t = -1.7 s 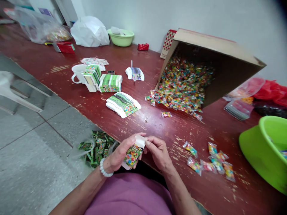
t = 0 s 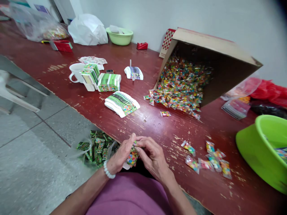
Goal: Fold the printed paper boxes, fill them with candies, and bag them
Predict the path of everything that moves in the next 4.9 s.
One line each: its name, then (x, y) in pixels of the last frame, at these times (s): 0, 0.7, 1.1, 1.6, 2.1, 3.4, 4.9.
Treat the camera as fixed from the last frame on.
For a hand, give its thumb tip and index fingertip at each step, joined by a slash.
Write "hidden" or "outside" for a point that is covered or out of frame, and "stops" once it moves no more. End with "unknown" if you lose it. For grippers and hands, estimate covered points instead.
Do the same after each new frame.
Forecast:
green printed paper box: (132, 155) (117, 163) (103, 171) (116, 144) (133, 147) (128, 139) (130, 138)
small clear candy packet: (165, 113) (164, 113) (161, 118) (150, 128) (149, 135) (141, 132) (144, 133)
left hand: (137, 139)/(141, 136) (125, 162)/(126, 152) (101, 173)/(102, 167) (116, 146)/(112, 144) (135, 151)/(129, 146) (140, 136)/(136, 134) (142, 136)/(138, 133)
right hand: (139, 148)/(135, 148) (165, 112)/(166, 112) (161, 118)/(165, 116) (154, 124)/(155, 122) (153, 130)/(155, 127) (149, 131)/(150, 128) (149, 133)/(149, 131)

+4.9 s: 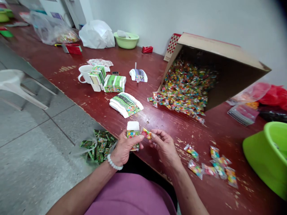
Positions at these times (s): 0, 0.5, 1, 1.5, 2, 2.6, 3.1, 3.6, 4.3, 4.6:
green printed paper box: (133, 137) (131, 138) (131, 140) (131, 141) (133, 141) (133, 141) (135, 140) (137, 138) (150, 152) (146, 160)
small clear candy packet: (147, 134) (146, 134) (146, 135) (146, 136) (146, 136) (147, 136) (184, 145) stops
left hand: (146, 136)/(141, 133) (144, 136)/(141, 134) (144, 138)/(140, 135) (145, 139)/(140, 137) (145, 139)/(141, 136) (145, 139)/(142, 138) (146, 138)/(142, 140) (147, 135)/(143, 140) (159, 162)/(158, 152) (159, 170)/(159, 158)
right hand: (152, 134)/(152, 132) (149, 136)/(149, 132) (149, 138)/(150, 134) (149, 138)/(149, 135) (149, 137)/(148, 135) (150, 137)/(150, 135) (204, 135)/(203, 132) unknown

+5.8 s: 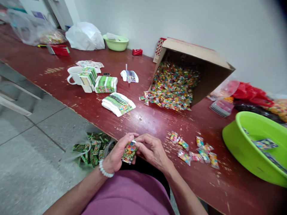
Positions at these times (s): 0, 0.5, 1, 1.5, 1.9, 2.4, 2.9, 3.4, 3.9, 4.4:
green printed paper box: hidden hidden hidden hidden hidden hidden hidden (132, 135) (127, 150) (131, 143)
left hand: (135, 136)/(140, 135) (132, 133)/(142, 136) (124, 134)/(134, 140) (86, 131)/(86, 125) (122, 112)/(119, 105) (123, 112)/(122, 108) (123, 111)/(121, 106) (131, 133)/(128, 133) (122, 161)/(144, 152) (139, 153)/(141, 152)
right hand: (137, 144)/(135, 145) (135, 144)/(133, 146) (122, 161)/(123, 140) (126, 143)/(127, 134) (127, 141)/(125, 138) (127, 141)/(125, 139) (127, 141)/(124, 139) (139, 127)/(138, 125) (130, 142)/(133, 125) unknown

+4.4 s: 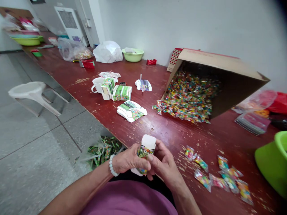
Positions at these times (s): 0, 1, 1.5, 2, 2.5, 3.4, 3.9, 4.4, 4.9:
green printed paper box: (144, 155) (146, 159) (147, 156) (142, 156) (145, 154) (145, 154) (140, 143) (131, 138) (128, 152)
small clear candy packet: (160, 112) (160, 112) (160, 112) (160, 112) (160, 112) (160, 112) (160, 112) (158, 121) (158, 125)
left hand: (153, 168)/(154, 166) (148, 149)/(150, 143) (149, 149)/(150, 144) (145, 140)/(154, 146) (147, 139)/(155, 150) (149, 139)/(157, 145) (144, 134)/(146, 132) (134, 136)/(132, 128) (128, 152)/(129, 148)

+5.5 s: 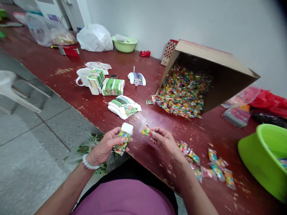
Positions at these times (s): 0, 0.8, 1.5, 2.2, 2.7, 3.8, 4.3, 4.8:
green printed paper box: (122, 141) (134, 151) (131, 152) (130, 155) (130, 155) (101, 148) hidden hidden
left hand: (129, 139)/(129, 133) (137, 138)/(142, 143) (134, 137)/(138, 138) (133, 137)/(141, 137) (132, 134)/(144, 141) (106, 137)/(109, 131) (122, 117)/(121, 108) (129, 109)/(127, 107)
right hand: (151, 132)/(150, 131) (149, 136)/(147, 134) (141, 145)/(136, 147) (139, 145)/(137, 150) (134, 146)/(133, 146) (108, 157)/(113, 129) (134, 141)/(132, 136) (136, 138)/(135, 132)

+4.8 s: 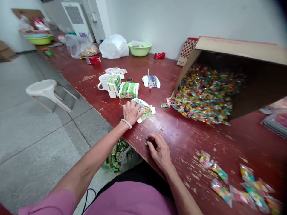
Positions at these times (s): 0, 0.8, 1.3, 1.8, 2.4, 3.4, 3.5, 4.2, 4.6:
green printed paper box: (145, 113) (145, 162) (146, 157) (149, 152) (154, 154) (149, 161) (149, 161) (151, 160) (149, 164)
left hand: (143, 111)/(141, 109) (146, 170)/(159, 166) (157, 165)/(157, 164) (160, 162)/(158, 159) (154, 153)/(153, 140) (150, 142)/(161, 145) (150, 142)/(162, 147) (152, 144)/(162, 149) (152, 144)/(159, 155)
right hand: (150, 141)/(149, 135) (156, 149)/(154, 135) (152, 155)/(148, 146) (157, 147)/(151, 144) (162, 146)/(159, 144) (157, 151)/(155, 151) stops

